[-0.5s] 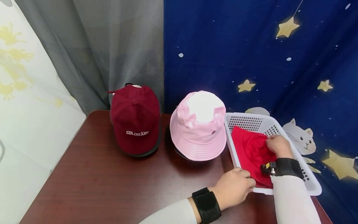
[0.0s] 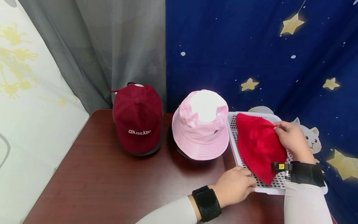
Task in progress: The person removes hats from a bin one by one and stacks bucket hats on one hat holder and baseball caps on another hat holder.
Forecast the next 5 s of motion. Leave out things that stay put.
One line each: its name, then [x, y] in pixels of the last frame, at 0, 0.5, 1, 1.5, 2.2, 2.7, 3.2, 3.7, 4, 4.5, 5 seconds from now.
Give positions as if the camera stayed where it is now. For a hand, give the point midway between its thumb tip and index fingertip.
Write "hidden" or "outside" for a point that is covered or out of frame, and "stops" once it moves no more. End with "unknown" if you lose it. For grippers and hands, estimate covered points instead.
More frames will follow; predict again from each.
red bucket hat: [260, 146] [264, 127] [242, 168] [210, 167] [202, 170] [202, 170] [193, 154] [182, 167] [180, 160] [177, 163] [179, 169]
left hand: [257, 189] [246, 154] [222, 157] [187, 156] [186, 160] [181, 162] [167, 156] [175, 167] [183, 173] [185, 178] [160, 170]
right hand: [278, 126] [291, 112] [276, 159] [245, 174] [224, 181] [227, 175] [235, 165] [192, 172] [191, 173] [192, 174] [206, 175]

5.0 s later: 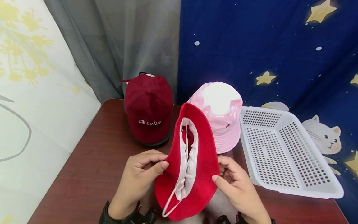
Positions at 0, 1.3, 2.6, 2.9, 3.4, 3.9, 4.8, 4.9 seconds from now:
red bucket hat: [189, 162] [193, 150] [189, 157] [185, 162] [192, 164] [192, 164] [212, 129] [216, 113]
left hand: [171, 161] [136, 142] [151, 151] [153, 151] [152, 154] [154, 157] [168, 125] [172, 111]
right hand: [216, 170] [256, 153] [241, 159] [224, 158] [233, 161] [232, 163] [255, 129] [258, 115]

